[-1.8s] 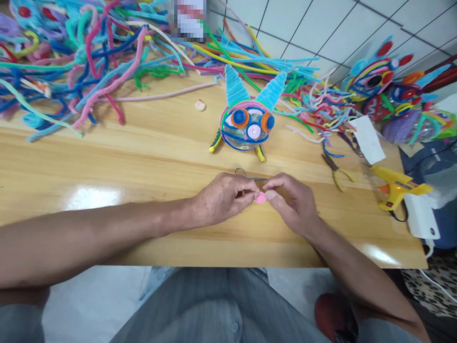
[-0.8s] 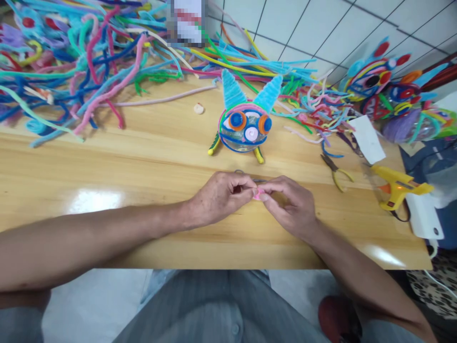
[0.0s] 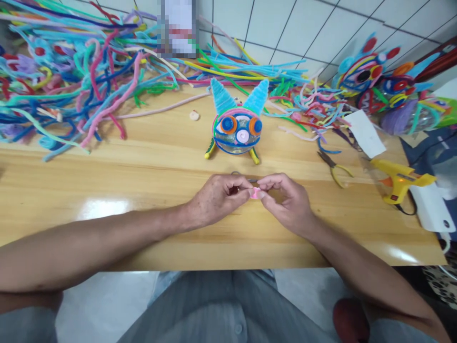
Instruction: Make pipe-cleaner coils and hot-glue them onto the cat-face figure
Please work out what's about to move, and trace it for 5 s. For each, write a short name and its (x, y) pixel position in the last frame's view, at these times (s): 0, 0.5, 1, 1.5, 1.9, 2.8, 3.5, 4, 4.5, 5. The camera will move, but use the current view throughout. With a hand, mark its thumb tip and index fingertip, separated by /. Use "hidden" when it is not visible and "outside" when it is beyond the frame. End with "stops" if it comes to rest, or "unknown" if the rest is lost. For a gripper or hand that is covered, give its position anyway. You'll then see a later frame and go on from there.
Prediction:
bright pink pipe-cleaner coil: (255, 192) (254, 191) (251, 192) (250, 195) (253, 193) (275, 171) (283, 161) stops
left hand: (252, 193)/(255, 198) (257, 192)/(254, 196) (259, 192)/(251, 196) (261, 196)/(254, 197) (257, 193)/(254, 197) (248, 179)/(241, 194) (252, 195)/(238, 210) (261, 193)/(245, 210) unknown
right hand: (258, 191)/(258, 186) (257, 191)/(258, 185) (255, 192)/(254, 193) (254, 196)/(254, 190) (256, 193)/(256, 192) (283, 164)/(280, 161) (285, 165)/(283, 166) (283, 166)/(278, 159) (280, 169)/(275, 154) (280, 168)/(275, 154)

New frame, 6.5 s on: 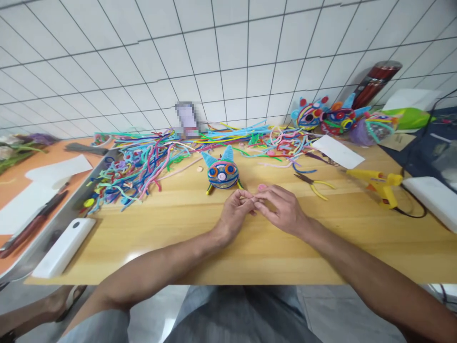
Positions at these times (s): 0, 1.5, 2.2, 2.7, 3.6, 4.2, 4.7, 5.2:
left hand: (262, 199)/(251, 199) (254, 248)/(255, 255) (253, 249)/(255, 254) (253, 254)/(257, 257) (252, 250)/(255, 253) (255, 245)/(255, 254) (253, 237)/(251, 256) (242, 239)/(236, 246)
right hand: (256, 203)/(254, 202) (273, 177)/(269, 177) (265, 191)/(260, 186) (263, 193)/(259, 190) (264, 197)/(259, 190) (322, 150)/(284, 163) (262, 234)/(233, 215) (292, 206)/(280, 187)

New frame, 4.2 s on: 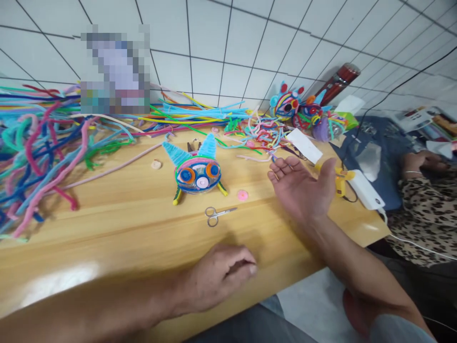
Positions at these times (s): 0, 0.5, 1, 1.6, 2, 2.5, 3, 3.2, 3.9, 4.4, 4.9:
small metal scissors: (218, 215) (218, 215) (218, 215) (218, 215) (218, 215) (235, 223) hidden hidden hidden hidden hidden
left hand: (253, 267)/(252, 275) (261, 271)/(250, 282) (267, 301)/(247, 298) (36, 106)/outside (175, 231)/(184, 224) (236, 254)/(241, 233) (245, 240)/(243, 208) (245, 243)/(243, 207) (247, 246)/(242, 207) stops
right hand: (335, 154)/(285, 164) (318, 308)/(245, 262) (315, 229)/(286, 197) (302, 164)/(293, 164) (243, 193)/(246, 191) (244, 196)/(236, 194) (245, 197)/(236, 194) (244, 198)/(236, 194) (244, 197)/(236, 194) (243, 199)/(236, 195) (245, 194)/(239, 190)

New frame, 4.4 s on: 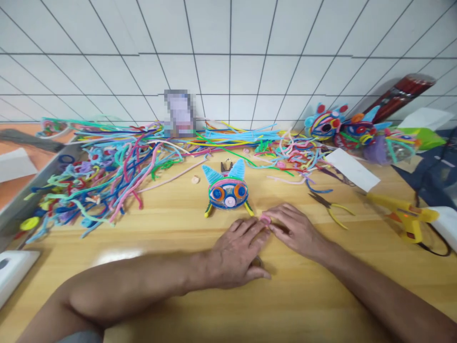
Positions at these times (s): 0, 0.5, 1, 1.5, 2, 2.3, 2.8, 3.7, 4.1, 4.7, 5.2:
small pale pink pipe-cleaner coil: (246, 152) (246, 152) (246, 152) (246, 152) hidden hidden hidden hidden hidden (248, 146) (264, 166)
left hand: (272, 283)/(269, 232) (272, 280)/(269, 233) (268, 272)/(264, 251) (267, 275)/(268, 234) (266, 271)/(269, 239) (268, 274)/(269, 248) (270, 278)/(269, 259) (270, 275)/(267, 261) (269, 280)/(263, 264) (268, 280)/(261, 266) (266, 296)/(261, 285)
right hand: (270, 224)/(262, 218) (273, 219)/(266, 214) (273, 215)/(268, 211) (268, 223)/(262, 220) (272, 219)/(267, 215) (276, 213)/(270, 212) (275, 212)/(269, 213) (271, 178)/(270, 182) (246, 151)/(247, 153) (248, 147)/(246, 148) (264, 166)/(264, 167)

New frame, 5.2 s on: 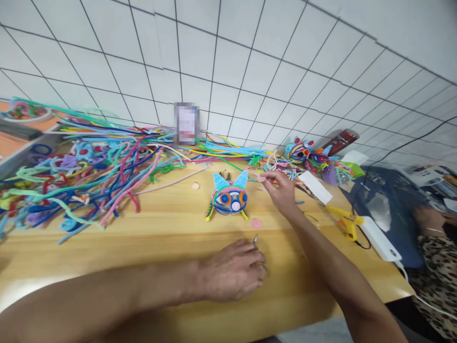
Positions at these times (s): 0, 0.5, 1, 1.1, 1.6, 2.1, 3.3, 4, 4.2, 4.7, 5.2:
cream pipe-cleaner coil: (196, 186) (196, 186) (200, 195) (202, 197) (209, 211) (250, 239) (233, 248) (245, 246) (245, 247) (248, 250) (268, 221)
small pale pink pipe-cleaner coil: (261, 178) (268, 188) (251, 191) stops
left hand: (264, 285)/(258, 277) (198, 207)/(195, 211) (196, 192)/(196, 187) (195, 188)/(196, 189) (210, 207)/(206, 214) (252, 239)/(249, 243) (234, 246)/(234, 249) (249, 246)/(246, 249) (250, 247)/(247, 253) (254, 249)/(252, 254) (252, 243)/(248, 250)
right hand: (262, 178)/(260, 179) (270, 187)/(263, 192) (255, 195)/(255, 193) (257, 194)/(256, 192) (260, 205)/(256, 203) (254, 236)/(254, 242) (263, 221)/(260, 216) (247, 244)/(246, 245) (248, 247)/(246, 248) (248, 248)/(249, 248) (268, 223)/(266, 220)

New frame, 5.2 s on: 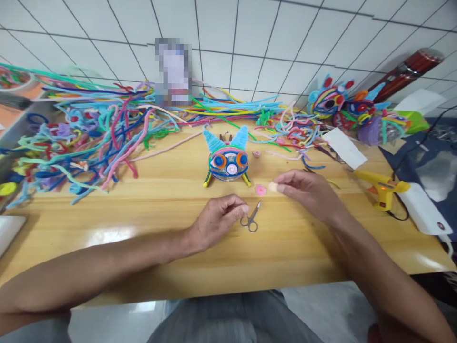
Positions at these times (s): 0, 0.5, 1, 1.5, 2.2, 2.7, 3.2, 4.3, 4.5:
cream pipe-cleaner coil: (273, 187) (261, 190) (261, 192) (261, 190) (268, 186) (267, 176) stops
yellow hot glue gun: (383, 189) (383, 189) (383, 189) (383, 189) (383, 189) (383, 189) (384, 187) (306, 187) (304, 189)
left hand: (250, 208)/(247, 216) (253, 218)/(252, 226) (252, 219)/(252, 223) (253, 220)/(256, 209) (257, 221)/(258, 203) (256, 222)/(257, 204) (256, 222)/(258, 204) (260, 232)/(261, 204) (261, 232)/(260, 204)
right hand: (271, 189)/(271, 185) (261, 189)/(260, 190) (264, 193)/(259, 191) (264, 190)/(262, 191) (268, 187)/(264, 182) (316, 173)/(319, 169) (369, 194)/(383, 200) (298, 191)/(300, 186) (297, 192)/(298, 186)

